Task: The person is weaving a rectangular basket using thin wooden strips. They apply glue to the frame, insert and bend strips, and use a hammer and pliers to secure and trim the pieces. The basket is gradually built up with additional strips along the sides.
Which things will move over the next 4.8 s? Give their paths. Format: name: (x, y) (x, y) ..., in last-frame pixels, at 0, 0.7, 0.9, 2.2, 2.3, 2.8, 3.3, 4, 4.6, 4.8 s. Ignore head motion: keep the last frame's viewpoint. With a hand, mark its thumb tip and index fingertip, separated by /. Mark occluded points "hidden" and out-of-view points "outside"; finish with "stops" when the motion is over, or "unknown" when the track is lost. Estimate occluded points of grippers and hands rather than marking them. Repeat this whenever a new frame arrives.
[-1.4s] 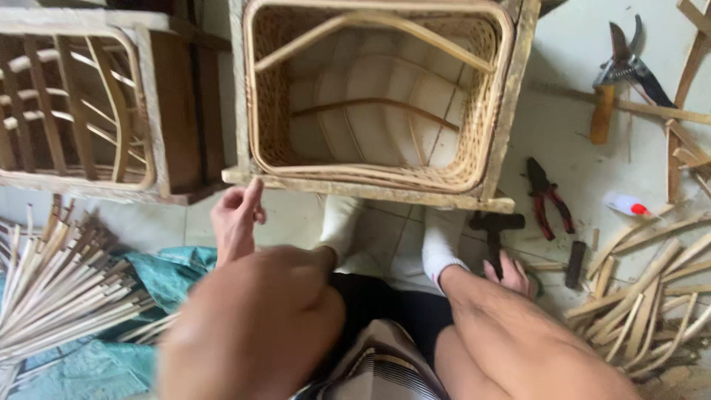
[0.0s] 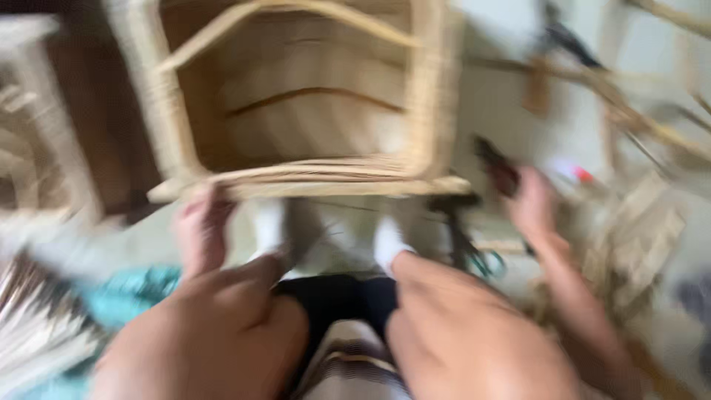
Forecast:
red-handled pliers: (502, 174) (270, 141) (222, 139) (391, 92) (419, 114) (203, 84) (243, 88) (495, 197) (490, 159) (479, 139)
left hand: (209, 186)/(218, 192) (259, 173)/(260, 188) (264, 171)/(261, 191) (235, 113)/(166, 89) (228, 95)/(165, 63) (220, 102)/(193, 96) (211, 113)/(188, 104) (399, 10)/outside (349, 11)/outside (264, 25)/outside
right hand: (502, 189)/(512, 174) (356, 156)/(341, 134) (309, 153)/(307, 138) (460, 140)/(454, 111) (474, 163)/(464, 137) (286, 105)/(305, 108) (331, 134)/(328, 116) (491, 224)/(498, 231) (479, 193)/(492, 185) (495, 187)/(506, 173)

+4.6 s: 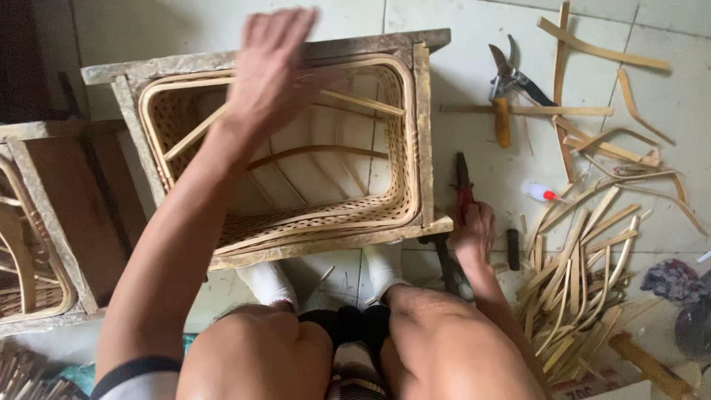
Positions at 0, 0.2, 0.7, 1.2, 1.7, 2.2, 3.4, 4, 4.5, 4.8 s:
dark hammer: (447, 262) (447, 262) (447, 262) (447, 262) (447, 262) (447, 262) (451, 241) (484, 133) (426, 60) (194, 44)
left hand: (321, 78)/(303, 16) (246, 102)/(227, 78) (224, 109)/(227, 97) (265, 83)/(240, 26) (319, 72)/(287, 25) (314, 33)/(290, 45) (324, 18)/(298, 26) (319, 19)/(292, 7) (329, 16)/(299, 8) (341, 10)/(312, 11)
right hand: (456, 212)/(467, 204) (470, 208)/(478, 194) (327, 72)/(314, 81) (324, 51)/(320, 69) (325, 61)/(317, 81) (341, 84)/(333, 85) (476, 243)/(486, 239) (481, 135)/(476, 131) (420, 60)/(414, 40) (221, 68)/(201, 27)

